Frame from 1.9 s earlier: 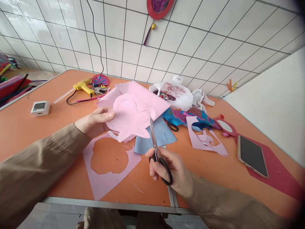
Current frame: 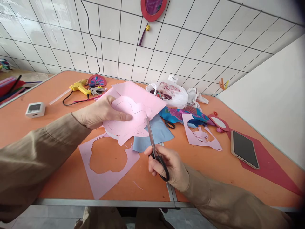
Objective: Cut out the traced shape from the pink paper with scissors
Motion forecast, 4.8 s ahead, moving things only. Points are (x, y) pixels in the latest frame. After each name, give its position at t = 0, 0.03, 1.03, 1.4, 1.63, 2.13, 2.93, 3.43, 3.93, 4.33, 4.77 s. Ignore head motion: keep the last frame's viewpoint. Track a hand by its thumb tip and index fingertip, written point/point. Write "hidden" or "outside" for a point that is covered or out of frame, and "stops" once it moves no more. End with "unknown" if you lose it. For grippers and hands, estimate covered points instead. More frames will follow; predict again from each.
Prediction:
pink paper cutout with traced outline: (127, 119) (127, 119) (128, 120) (127, 120) (127, 119) (127, 120) (138, 137) (139, 135) (128, 121) stops
black-handled scissors: (154, 150) (154, 150) (155, 151) (153, 152) (157, 153) (156, 152) (168, 125) (167, 126) (162, 143) (160, 144) (159, 146)
left hand: (137, 119)/(139, 112) (136, 119)/(139, 112) (135, 119)/(136, 113) (136, 119)/(136, 113) (135, 118)/(134, 115) (133, 118)/(131, 117) (146, 138)/(145, 136) (145, 135)/(145, 134) (134, 119)/(136, 117) (134, 118)/(134, 117) (135, 121)/(137, 119)
right hand: (145, 160)/(145, 156) (145, 160)/(145, 156) (146, 163)/(146, 158) (146, 169)/(146, 159) (155, 172)/(148, 160) (157, 168)/(148, 160) (150, 137)/(156, 125) (155, 135)/(157, 128) (168, 155)/(156, 155) (166, 156)/(155, 155) (162, 159)/(152, 155)

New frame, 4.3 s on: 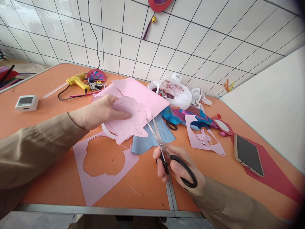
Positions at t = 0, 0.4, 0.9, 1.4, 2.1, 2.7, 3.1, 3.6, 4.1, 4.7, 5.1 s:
black-handled scissors: (162, 147) (161, 149) (159, 151) stops
right hand: (169, 162)/(155, 159) (165, 165)/(152, 158) (162, 165)/(150, 160) (161, 165)/(148, 159) (155, 161)/(146, 157) (155, 162)/(148, 158) (158, 167)/(149, 160) (156, 163)/(148, 158) (152, 161)/(147, 158) stops

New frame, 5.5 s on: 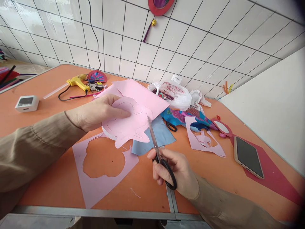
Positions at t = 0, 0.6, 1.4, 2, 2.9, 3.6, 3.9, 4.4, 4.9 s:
pink paper cutout with traced outline: (126, 120) (125, 119) (126, 122) (126, 121) (127, 124) (127, 124) (126, 123) (122, 123) (118, 106)
black-handled scissors: (157, 153) (159, 155) (158, 155) (156, 155) (159, 154) (158, 154) (158, 154) (156, 159) (159, 147)
left hand: (134, 116)/(135, 119) (134, 114)/(132, 117) (134, 118)/(135, 121) (136, 119)/(135, 121) (136, 120)/(136, 119) (136, 120)/(136, 119) (135, 119)/(135, 120) (131, 118)/(133, 117) (125, 101)/(120, 102)
right hand: (149, 164)/(149, 161) (160, 170)/(151, 163) (158, 168)/(149, 163) (153, 166)/(148, 164) (156, 164)/(150, 163) (156, 165)/(150, 162) (154, 167)/(149, 164) (151, 174)/(146, 168) (150, 160)/(153, 148)

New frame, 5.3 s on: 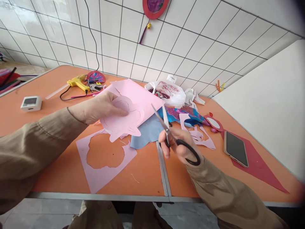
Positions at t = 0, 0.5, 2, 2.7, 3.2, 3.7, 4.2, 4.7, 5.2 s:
pink paper cutout with traced outline: (122, 116) (122, 118) (121, 121) (123, 116) (131, 113) (139, 116) (144, 118) (142, 118) (141, 118)
black-handled scissors: (168, 132) (160, 141) (157, 142) (160, 129) (155, 133) (158, 140) stops
left hand: (131, 114)/(130, 113) (130, 115)/(129, 116) (130, 117)/(126, 117) (129, 108)/(129, 110) (134, 101)/(133, 104) (142, 106)/(140, 109) (147, 119)/(142, 118) (145, 122)/(140, 122) (145, 123)/(142, 120)
right hand: (179, 149)/(161, 143) (165, 154)/(155, 151) (168, 154)/(153, 154) (157, 141)/(160, 130) (159, 141)/(154, 133) (144, 122)/(145, 123) (150, 120)/(156, 104) (146, 125)/(150, 106) (144, 128)/(147, 110)

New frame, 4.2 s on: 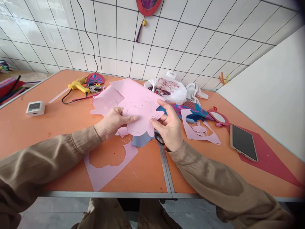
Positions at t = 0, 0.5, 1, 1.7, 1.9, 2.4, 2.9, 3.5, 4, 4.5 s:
pink paper cutout with traced outline: (142, 116) (140, 117) (140, 116) (142, 114) (142, 121) (136, 128) (138, 129) (140, 119) (139, 123) (141, 127)
left hand: (144, 117)/(141, 117) (143, 120)/(139, 120) (143, 121)/(141, 118) (138, 125)/(138, 123) (138, 125)/(140, 125) (135, 121)/(138, 120) (138, 132)/(139, 136) (144, 131)/(150, 120) (146, 127)/(142, 126) (147, 130)/(141, 131)
right hand: (148, 118)/(154, 102) (145, 123)/(149, 104) (144, 126)/(146, 108) (153, 118)/(149, 109) (149, 123)/(150, 120) (147, 135)/(147, 134) (147, 128)/(150, 133) (148, 122)/(149, 125) (145, 124)/(146, 126) (145, 122)/(145, 122)

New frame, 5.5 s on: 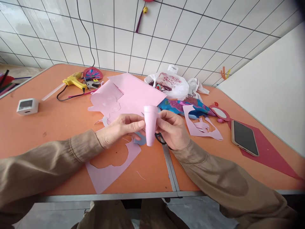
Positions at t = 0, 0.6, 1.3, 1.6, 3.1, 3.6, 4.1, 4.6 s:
pink paper cutout with traced outline: (151, 124) (144, 125) (143, 124) (171, 115) (143, 123) (157, 95) (145, 90) (141, 81)
black-handled scissors: (159, 137) (159, 137) (159, 137) (159, 137) (159, 137) (159, 137) (158, 125) (158, 128)
left hand: (148, 122)/(152, 128) (148, 119)/(149, 126) (147, 120)/(150, 124) (138, 110)/(145, 123) (139, 116)/(142, 112) (147, 94)/(153, 102) (144, 92)/(141, 92) (142, 82)/(139, 77)
right hand: (155, 117)/(157, 122) (150, 120)/(153, 126) (149, 120)/(151, 126) (164, 112)/(163, 123) (154, 116)/(155, 119) (168, 103)/(169, 109) (161, 133)/(158, 127) (165, 137)/(160, 131)

